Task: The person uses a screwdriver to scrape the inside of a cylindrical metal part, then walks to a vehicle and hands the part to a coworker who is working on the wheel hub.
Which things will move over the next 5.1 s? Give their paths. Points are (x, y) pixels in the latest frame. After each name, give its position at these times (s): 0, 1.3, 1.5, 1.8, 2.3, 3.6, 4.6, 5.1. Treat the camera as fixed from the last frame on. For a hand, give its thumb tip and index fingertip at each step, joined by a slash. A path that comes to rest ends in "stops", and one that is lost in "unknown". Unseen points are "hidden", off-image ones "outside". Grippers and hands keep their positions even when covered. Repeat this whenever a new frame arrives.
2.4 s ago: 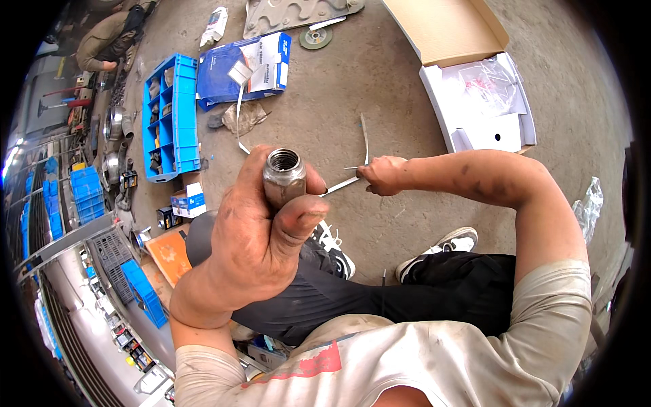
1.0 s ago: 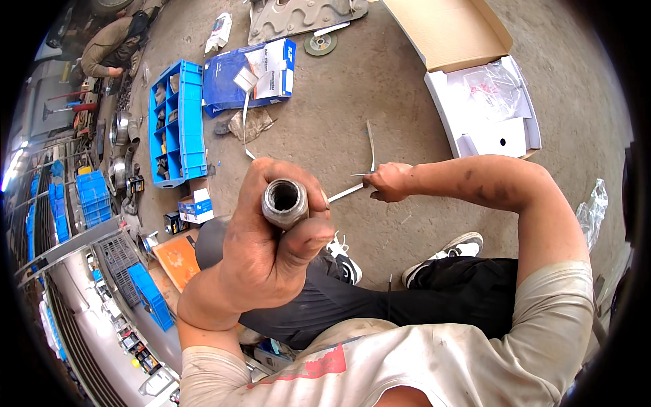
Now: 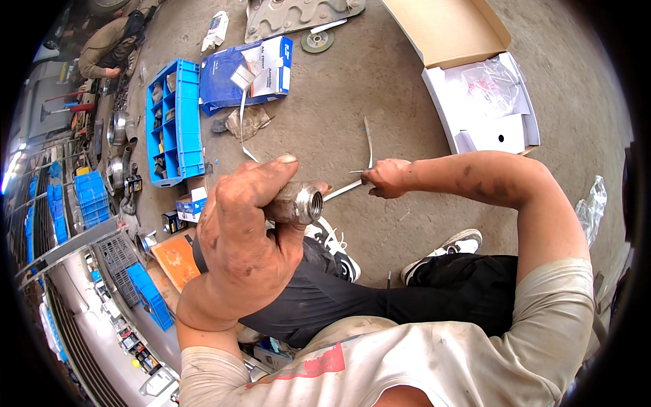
cylindrical threaded metal lug nut: (295, 202) (280, 181) (291, 180) (298, 171) (336, 151) (87, 287) (62, 203) (68, 190)
left hand: (314, 197)/(288, 163) (289, 185)/(279, 155) (288, 190)/(285, 153) (299, 181)/(286, 152) (335, 161)/(321, 155) (83, 285)/(92, 287) (60, 202)/(64, 203) (66, 186)/(69, 184)
right hand: (375, 195)/(369, 183) (345, 162)/(323, 158) (354, 168)/(336, 165) (324, 121)/(342, 103) (353, 154)/(375, 143) (77, 90)/(80, 89) (48, 128)/(51, 126) (52, 82)/(51, 81)

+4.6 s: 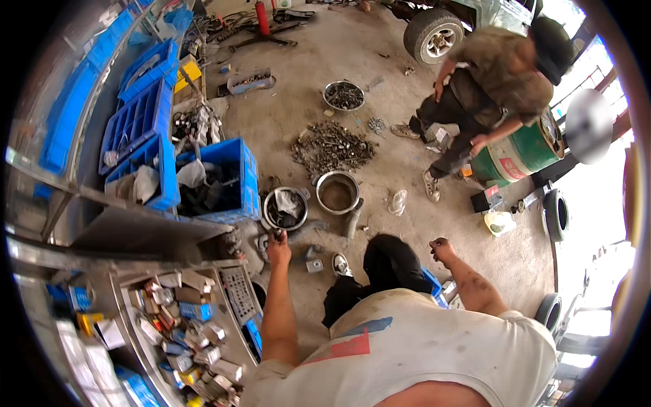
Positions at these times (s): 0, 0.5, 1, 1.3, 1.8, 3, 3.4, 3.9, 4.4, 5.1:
cylindrical threaded metal lug nut: (279, 235) (272, 201) (216, 101) (217, 79) (219, 57) hidden outside outside outside outside
left hand: (285, 236)/(278, 235) (278, 195)/(283, 200) (219, 95)/(222, 100) (211, 118)/(213, 123) (223, 55)/(219, 62) (281, 5)/(279, 8) outside outside outside outside
right hand: (429, 245)/(430, 249) (443, 152)/(447, 154) (222, 54)/(223, 52) (279, 51)/(282, 51) (301, 59)/(305, 62) (335, 17)/(337, 17) (330, 17)/(330, 19) outside outside outside

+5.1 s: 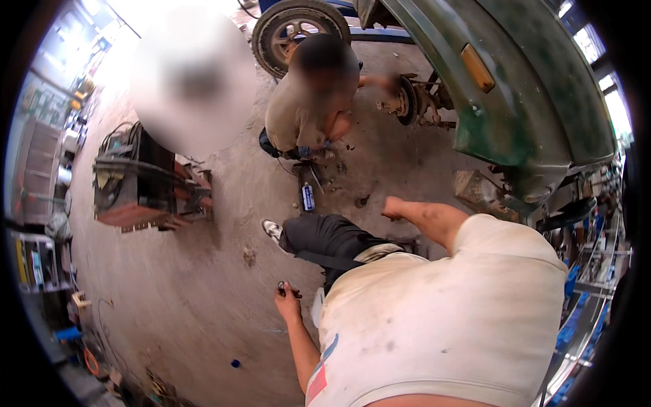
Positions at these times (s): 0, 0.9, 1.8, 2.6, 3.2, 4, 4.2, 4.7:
cylindrical threaded metal lug nut: (282, 289) (229, 141) (322, 145) (391, 113) stops
left hand: (286, 283)/(289, 288) (227, 136)/(236, 143) (251, 167)/(250, 167) (268, 187)/(271, 185) (268, 182)/(272, 181) (272, 185)/(273, 184) (273, 185)/(275, 184) (276, 188)/(278, 187)
right hand: (384, 214)/(390, 216) (222, 141)/(230, 137) (321, 148)/(323, 150) (389, 112)/(390, 115) (391, 113)/(392, 117) (392, 111)/(392, 115) stops

